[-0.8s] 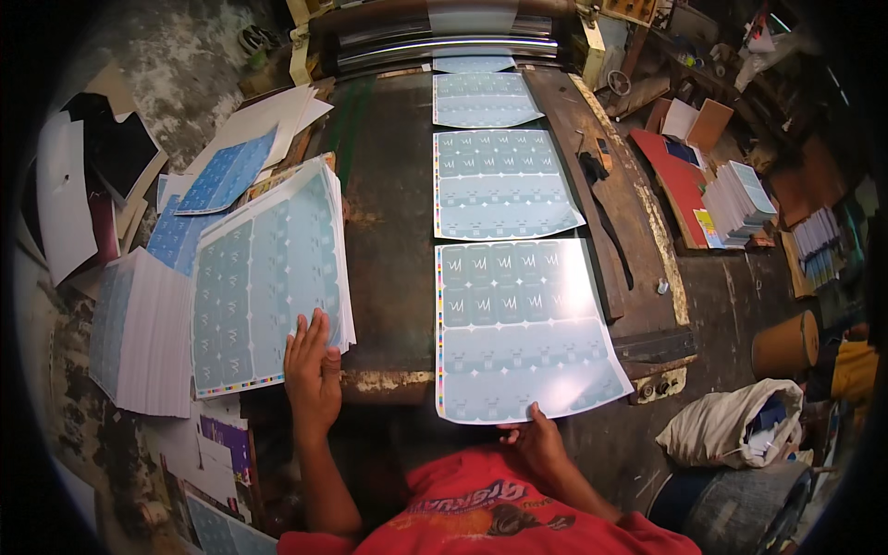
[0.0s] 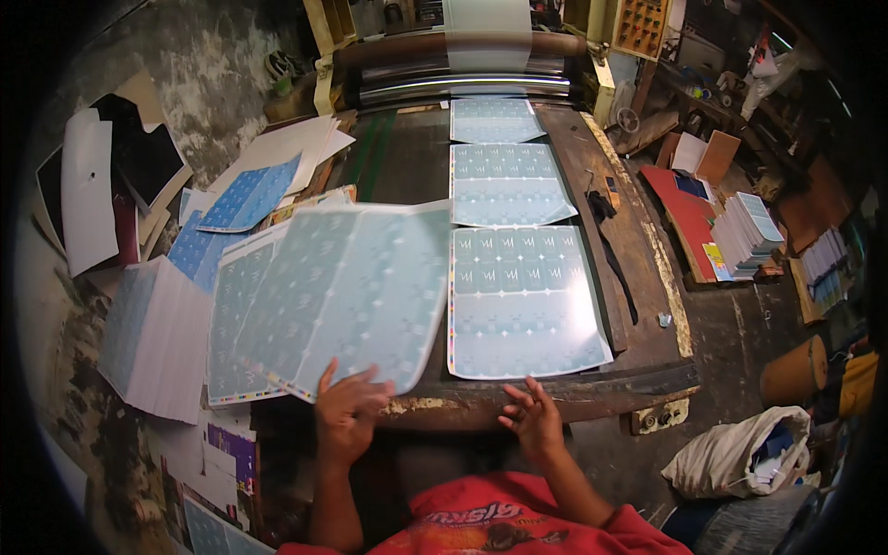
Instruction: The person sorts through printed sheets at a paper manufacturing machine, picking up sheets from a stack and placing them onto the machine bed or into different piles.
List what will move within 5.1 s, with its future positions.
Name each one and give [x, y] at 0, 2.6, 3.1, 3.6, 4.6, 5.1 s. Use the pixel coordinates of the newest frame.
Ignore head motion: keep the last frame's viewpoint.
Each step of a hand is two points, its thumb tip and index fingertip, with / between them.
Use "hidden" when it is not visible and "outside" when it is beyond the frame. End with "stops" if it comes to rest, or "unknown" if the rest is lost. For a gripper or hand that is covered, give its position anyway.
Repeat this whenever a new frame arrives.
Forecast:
light blue printed sheet: [347, 298] [492, 144] stops
light blue printed sheet: [243, 312] [243, 312] [276, 320] [345, 308] [474, 244] [492, 239]
left hand: [384, 394]/[386, 394] [416, 348]/[377, 283] [348, 374]/[341, 348] [389, 411]/[394, 406] [408, 410]/[356, 345] [353, 392]/[343, 366]

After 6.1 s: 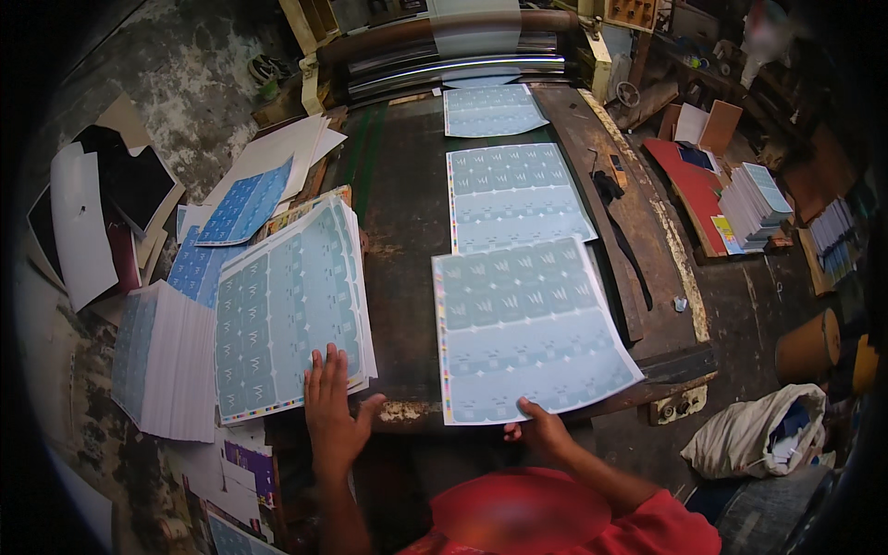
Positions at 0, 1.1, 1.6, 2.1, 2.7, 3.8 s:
light blue printed sheet: [524, 330] [534, 223] stops
light blue printed sheet: [284, 312] [284, 311] [432, 322] [535, 325] [529, 271] [500, 128]
light blue printed sheet: hidden hidden [280, 329] [280, 329] [279, 318] [540, 370]
left hand: [376, 397]/[346, 354] [324, 380]/[329, 368] [399, 427]/[431, 410] [369, 391]/[345, 360] [306, 379]/[322, 372] [356, 386]/[346, 368]
right hand: [522, 401]/[509, 409] [528, 292]/[513, 296] [502, 370]/[487, 379] [530, 388]/[516, 397] [535, 340]/[529, 341] [554, 437]/[536, 442]

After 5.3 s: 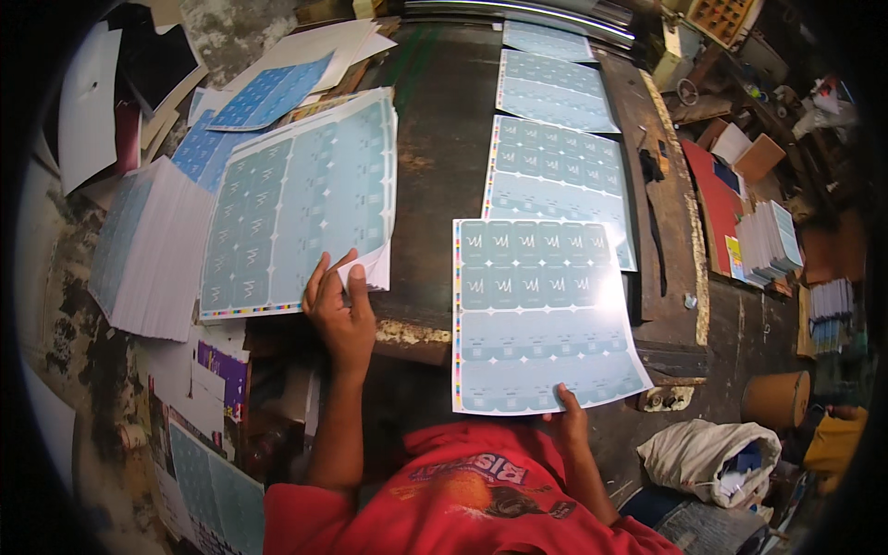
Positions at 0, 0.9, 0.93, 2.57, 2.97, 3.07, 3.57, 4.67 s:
light blue printed sheet: [541, 316] [583, 287] [584, 285] [586, 175] stops
light blue printed sheet: [294, 211] [306, 206] [306, 206] [556, 324] [559, 304] [556, 290] [552, 244] [624, 41]
light blue printed sheet: hidden hidden hidden [300, 218] [300, 218] [300, 218] [300, 218] [282, 212]
left hand: [360, 270]/[353, 260] [343, 293]/[345, 275] [341, 292]/[342, 274] unknown
right hand: [562, 386]/[552, 386] [562, 348]/[541, 351] [562, 345]/[542, 348] [552, 394]/[546, 388] [565, 370]/[549, 373] [569, 357]/[551, 361] [585, 325]/[573, 320] [565, 344]/[532, 335]

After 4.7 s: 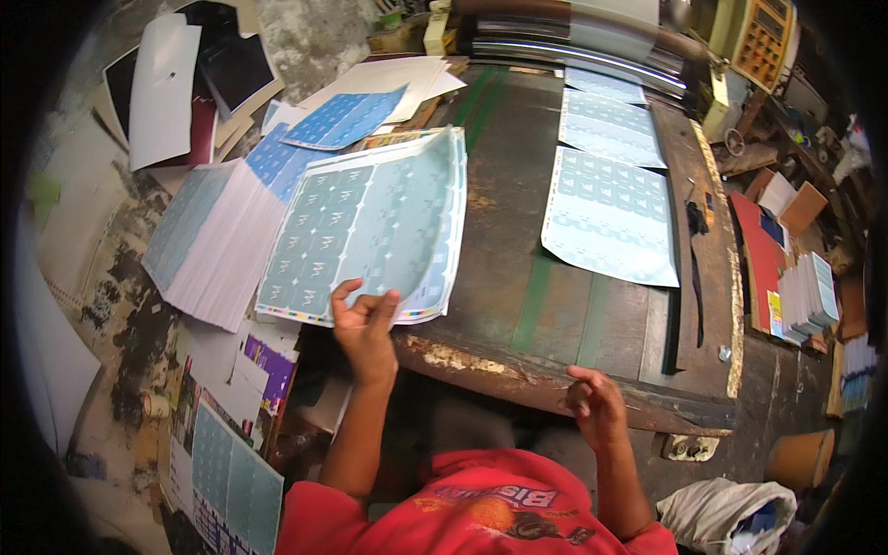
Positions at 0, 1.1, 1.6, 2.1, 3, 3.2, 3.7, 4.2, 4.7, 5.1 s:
light blue printed sheet: [364, 233] [622, 286] [601, 86] stops
light blue printed sheet: hidden [370, 230] [397, 240] [589, 332] [599, 304] [601, 291] [606, 255] [612, 152] stops
light blue printed sheet: hidden hidden hidden [364, 233] [364, 233] [368, 235] [367, 235] [538, 272] [605, 346] [608, 307]
left hand: [401, 297]/[365, 283] [427, 317]/[428, 307] [425, 335]/[430, 336] [461, 341]/[444, 302] [434, 313]/[433, 298] [426, 306]/[428, 294] [429, 309]/[431, 294] [499, 400]/[503, 378] [445, 333]/[426, 286] [435, 324]/[425, 291]
right hand: [599, 380]/[569, 371] [597, 345]/[579, 351] [603, 324]/[587, 320] [576, 401]/[560, 408] [605, 397]/[603, 386] [583, 376]/[596, 356] [604, 270]/[624, 256] [585, 342]/[566, 338] [576, 410]/[558, 411] [605, 367]/[578, 371]

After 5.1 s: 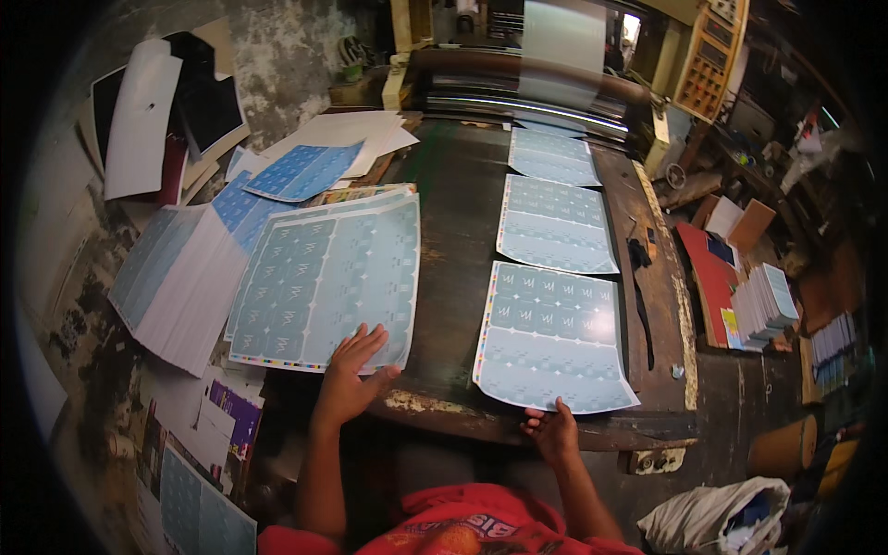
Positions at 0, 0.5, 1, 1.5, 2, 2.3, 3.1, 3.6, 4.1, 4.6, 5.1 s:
light blue printed sheet: [551, 337] [563, 144] stops
light blue printed sheet: [327, 284] [316, 273] [517, 356] [543, 397] [551, 358] [551, 337] [568, 177] stops
light blue printed sheet: hidden hidden [325, 283] [325, 283] [325, 283] [317, 284] [546, 371] [568, 401] [586, 361] [591, 268] [591, 268]
light blue printed sheet: hidden hidden hidden hidden hidden hidden [342, 272] [342, 272] [340, 271] [323, 266] [520, 342]
left hand: [397, 367]/[387, 338] [329, 343]/[346, 340] [441, 420]/[434, 388] [397, 349]/[391, 335] [399, 353]/[388, 335] [397, 363]/[394, 345] [424, 411]/[414, 335] [393, 358]/[375, 318] [367, 327]/[366, 315] [334, 317]/[351, 319] [466, 444]/[472, 428]
right hand: [561, 400]/[536, 406] [558, 397]/[550, 387] [544, 418]/[532, 413] [546, 454]/[531, 457] [562, 413]/[542, 415] [557, 408]/[554, 400] [538, 435]/[529, 433] [534, 469]/[520, 468] [543, 421]/[533, 418] [550, 416]/[549, 404] [542, 408]/[532, 397]

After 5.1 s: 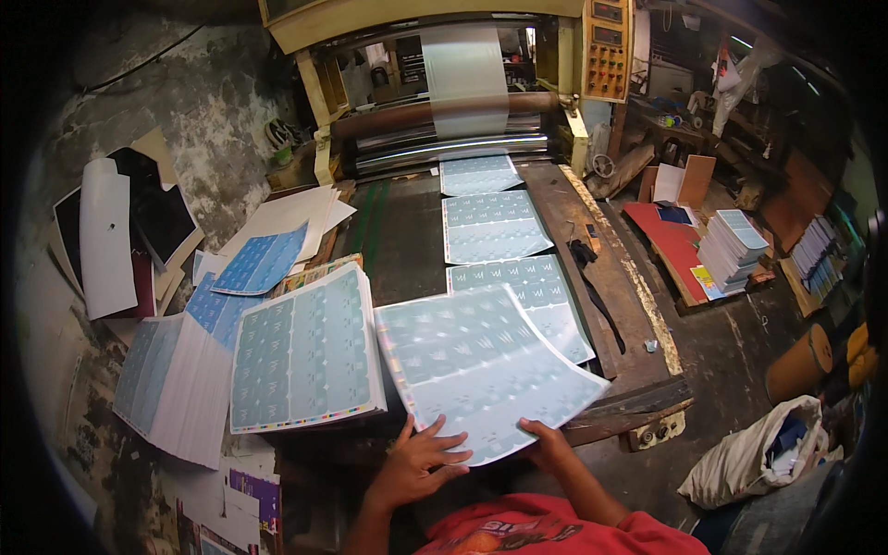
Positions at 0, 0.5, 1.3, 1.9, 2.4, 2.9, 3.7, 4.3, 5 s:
light blue printed sheet: [479, 368] [531, 402] [520, 366] [499, 290] stops
light blue printed sheet: [298, 354] [298, 354] [298, 354] [424, 370] [498, 400] [512, 390] [488, 290] stops
light blue printed sheet: hidden hidden hidden [298, 356] [298, 356] [298, 356] [295, 350] [495, 386] [533, 412]
left hand: [458, 466]/[460, 452] [371, 411]/[354, 390] [356, 393]/[354, 390] [459, 474]/[458, 456] [380, 414]/[356, 387] [372, 414]/[353, 391] [320, 386]/[335, 388] [450, 453]/[449, 443] [370, 410]/[346, 389]
right hand: [525, 419]/[516, 412] [534, 463]/[525, 468] [549, 423]/[539, 428] [543, 417]/[529, 414] [553, 461]/[544, 466] [548, 467]/[533, 475] [553, 418]/[550, 411] [538, 427]/[527, 422] [546, 472]/[533, 479]

